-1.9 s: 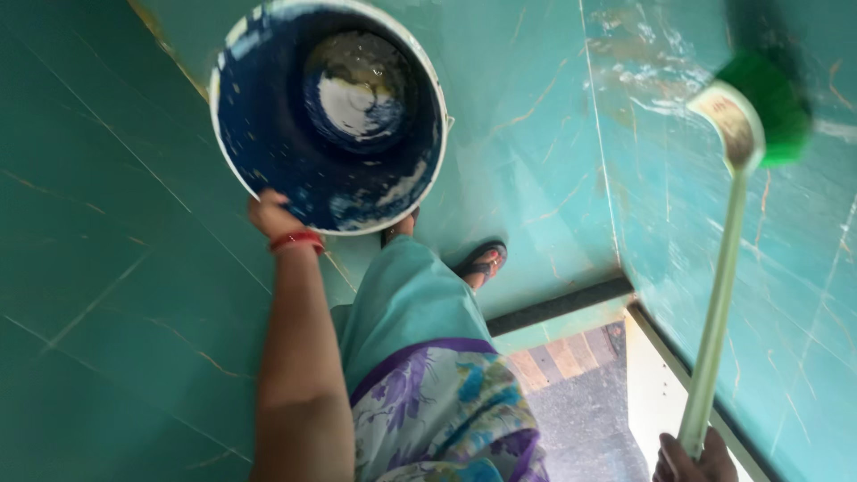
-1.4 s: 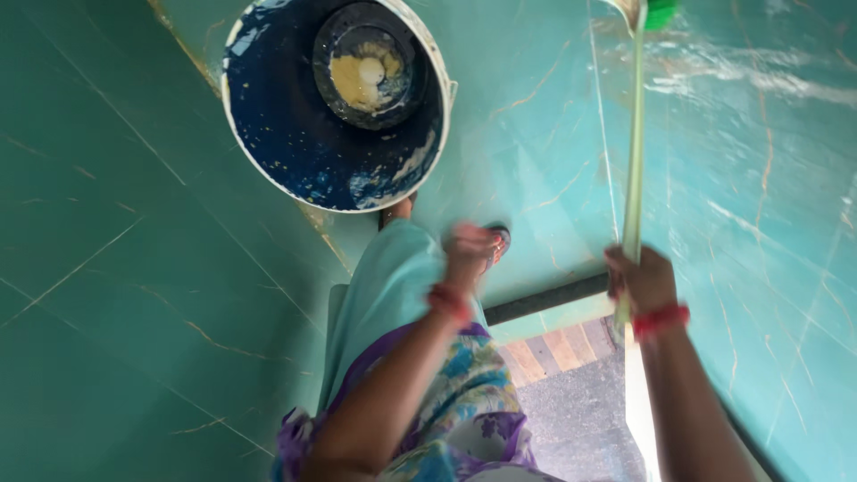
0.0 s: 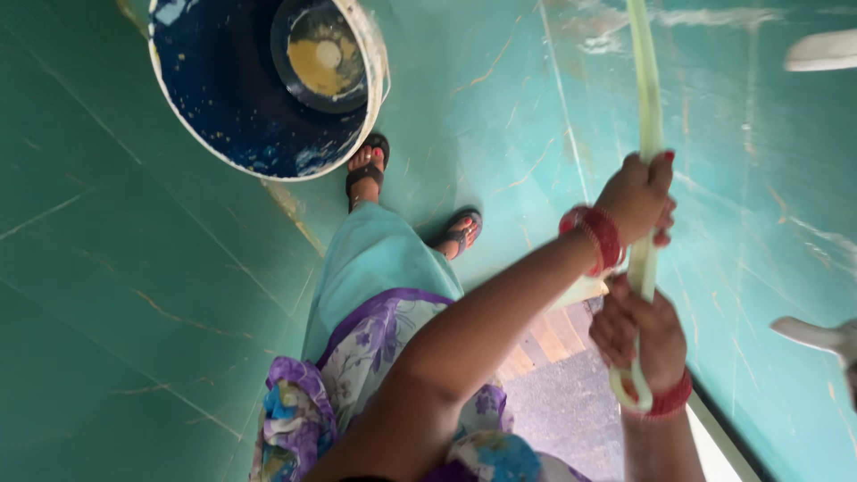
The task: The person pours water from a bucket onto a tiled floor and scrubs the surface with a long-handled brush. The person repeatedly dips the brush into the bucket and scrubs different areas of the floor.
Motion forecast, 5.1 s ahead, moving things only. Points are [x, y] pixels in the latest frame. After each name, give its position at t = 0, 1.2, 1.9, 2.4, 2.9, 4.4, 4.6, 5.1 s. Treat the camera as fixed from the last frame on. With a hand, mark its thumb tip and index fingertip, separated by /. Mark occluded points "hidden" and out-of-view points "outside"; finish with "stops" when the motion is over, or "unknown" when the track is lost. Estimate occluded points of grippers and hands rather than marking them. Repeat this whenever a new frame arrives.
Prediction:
long-handled green brush: [651, 134] [647, 188] [634, 196] [630, 235] [610, 235] [563, 146] [572, 205] [565, 150]
left hand: [680, 182]/[674, 190] [653, 311]/[626, 298] [648, 297]/[624, 274] [633, 328]/[611, 302] [613, 321]/[591, 300] [573, 165]/[584, 184] [602, 250]/[578, 240] [588, 178]/[568, 172]
right hand: [629, 299]/[620, 303] [592, 372]/[585, 384] [588, 362]/[582, 382] [584, 390]/[575, 405] [571, 380]/[565, 394] [558, 263]/[558, 277] [554, 317]/[555, 343] [557, 255]/[559, 266]

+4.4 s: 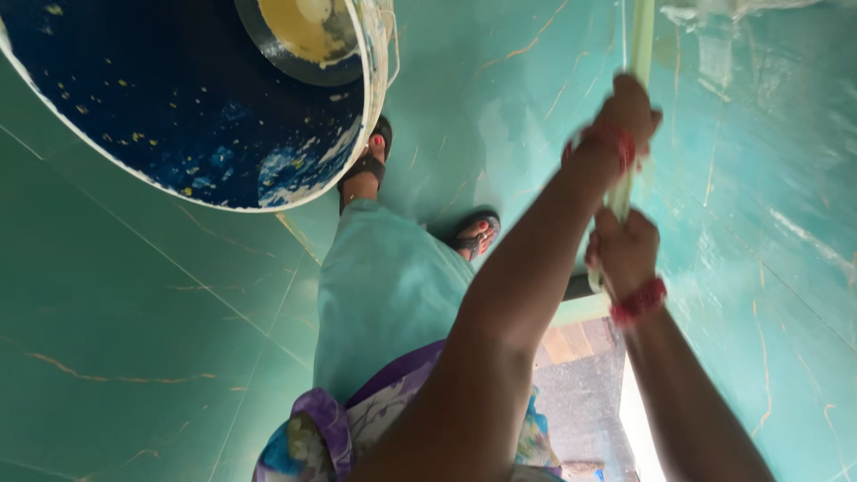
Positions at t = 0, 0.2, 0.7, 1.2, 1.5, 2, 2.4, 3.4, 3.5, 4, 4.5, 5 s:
white bucket with blue interior: [208, 80] [208, 80] [208, 80] [208, 80] [208, 80] [208, 80] outside outside outside outside outside outside
long-handled green brush: [643, 54] [631, 141] [645, 61] [606, 64] [599, 39] [678, 118] [695, 125] [393, 53] [405, 62] [458, 85] [613, 242] [651, 257]
left hand: [642, 85]/[647, 114] [651, 204]/[620, 187] [656, 107]/[629, 95] [625, 102]/[599, 99] [568, 66]/[531, 52] [126, 110]/[190, 83] [191, 59]/[189, 57] [308, 1]/outside outside [339, 19]/outside outside outside
right hand: [603, 216]/[598, 234] [583, 282]/[576, 311] [605, 206]/[604, 221] [573, 180]/[563, 213] [571, 141]/[562, 170] [621, 301]/[631, 319] [645, 416]/[639, 436] [399, 100]/[406, 137] [420, 121]/[438, 157] [478, 204]/[500, 191] [553, 343]/[583, 328] [588, 352]/[606, 351]

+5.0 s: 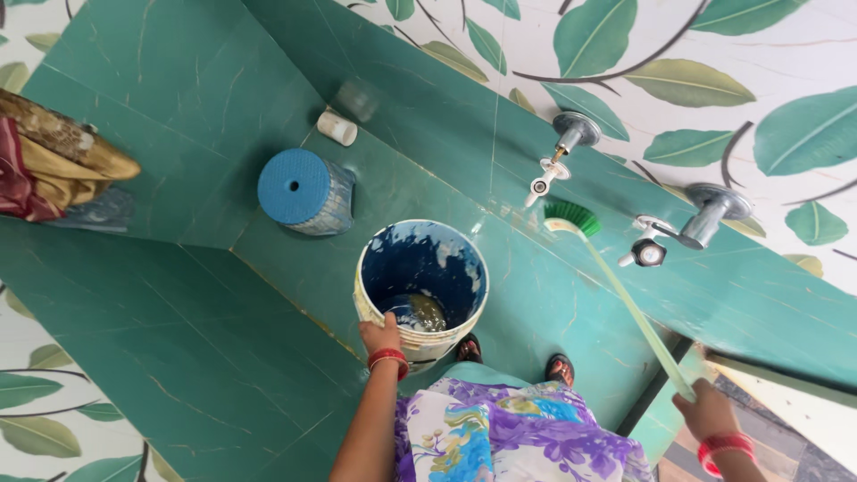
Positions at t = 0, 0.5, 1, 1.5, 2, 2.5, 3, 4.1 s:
white bucket with blue interior: [420, 289] [398, 304] [398, 303] [413, 302] [397, 295] [390, 292] [414, 303] [456, 308]
long-handled green brush: [629, 305] [640, 292] [607, 287] [600, 288] [676, 351] [701, 356] [752, 355] [745, 393]
left hand: [391, 312]/[375, 322] [370, 318]/[355, 337] [368, 320]/[358, 338] [379, 320]/[361, 332] [364, 311]/[342, 326] [357, 313]/[346, 331] [385, 322]/[363, 337] [405, 332]/[392, 343]
right hand: [663, 384]/[684, 379] [681, 376]/[701, 360] [636, 358]/[656, 355] [626, 367]/[642, 372] [710, 449]/[732, 455] [759, 459]/[780, 466] [822, 459]/outside [773, 460]/outside

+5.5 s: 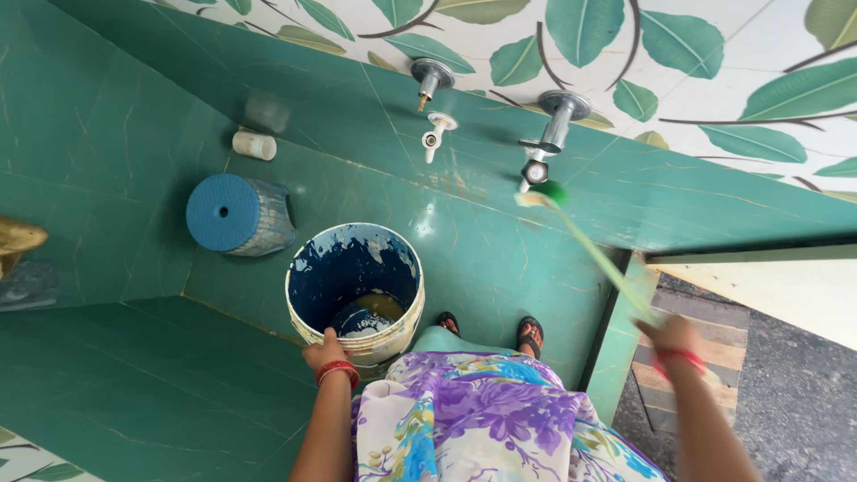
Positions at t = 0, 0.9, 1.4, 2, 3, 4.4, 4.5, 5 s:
white bucket with blue interior: [355, 295] [391, 275] [380, 270] [392, 273] [404, 284] [407, 265] stops
long-handled green brush: [616, 276] [489, 293] [476, 323] [441, 306] [448, 309] [638, 266] [584, 244] [626, 263]
left hand: [329, 327]/[325, 340] [362, 306]/[345, 308] [355, 307]/[341, 315] [366, 307]/[349, 307] [388, 307]/[366, 305] [397, 297]/[385, 304] stops
right hand: [627, 320]/[658, 338] [544, 343]/[552, 345] [538, 357]/[538, 364] [478, 335]/[477, 318] [484, 340]/[500, 342] [682, 344]/[701, 337] [632, 320]/[651, 310] [661, 340]/[687, 333]

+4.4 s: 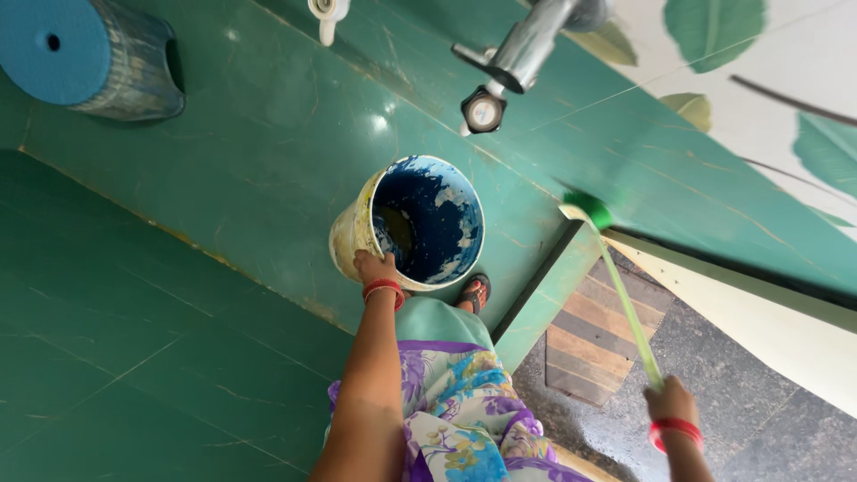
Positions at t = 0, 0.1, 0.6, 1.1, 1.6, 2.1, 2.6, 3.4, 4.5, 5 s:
white bucket with blue interior: [408, 224] [407, 222] [402, 227] [394, 230] [388, 233] [390, 237] [394, 235] [400, 238] [401, 234] [392, 226]
long-handled green brush: [625, 301] [586, 264] [619, 297] [551, 244] [503, 206] [541, 232] [567, 257] [558, 282] [578, 261] [586, 282]
left hand: [388, 254]/[371, 256] [389, 254]/[371, 255] [385, 252]/[366, 253] [381, 249]/[362, 246] [379, 248]/[353, 238] [367, 240]/[347, 238] stops
right hand: [639, 380]/[653, 379] [604, 347]/[622, 343] [628, 375]/[647, 373] [568, 301]/[591, 323] [543, 271]/[570, 283] [567, 281]/[594, 303] [583, 294]/[605, 320] [577, 316]/[582, 342] [605, 306]/[619, 332] [648, 344]/[659, 369]

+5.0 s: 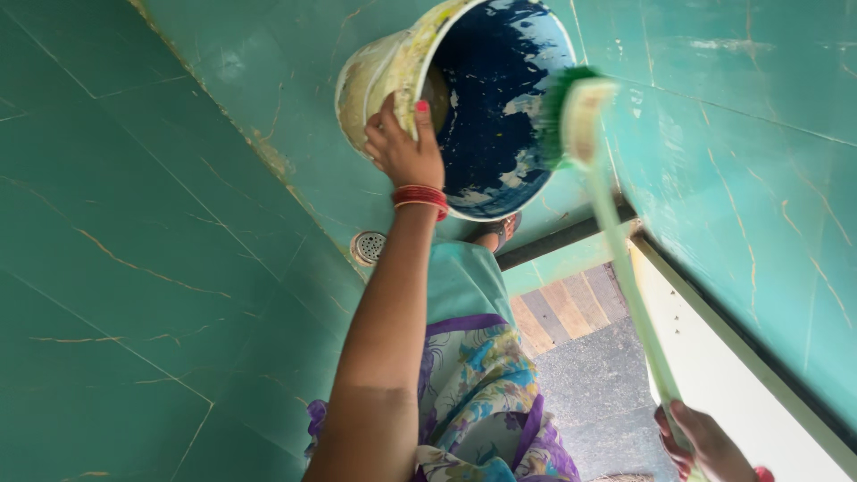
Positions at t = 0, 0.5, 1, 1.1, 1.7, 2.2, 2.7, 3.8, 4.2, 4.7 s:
white bucket with blue interior: [458, 103] [417, 94] [402, 84] [403, 83] [419, 74] [329, 35] [312, 62] stops
long-handled green brush: [629, 288] [479, 183] [487, 183] [490, 181] [547, 191] [665, 99] [625, 74] [575, 2] [593, 131] [579, 102]
left hand: [423, 105]/[394, 94] [447, 107]/[410, 89] [458, 114]/[423, 94] [459, 115]/[424, 93] [414, 84]/[383, 77] [284, 119]/[285, 115] [375, 222]/[368, 212] [413, 329]/[415, 320] stops
right hand: [664, 385]/[655, 407] [482, 198]/[491, 213] [482, 189]/[497, 210] [483, 188]/[499, 208] [584, 264]/[598, 253] [646, 246]/[666, 247] [592, 213]/[611, 225] [559, 87]/[578, 113] [556, 236]/[564, 257] [551, 210]/[566, 228]

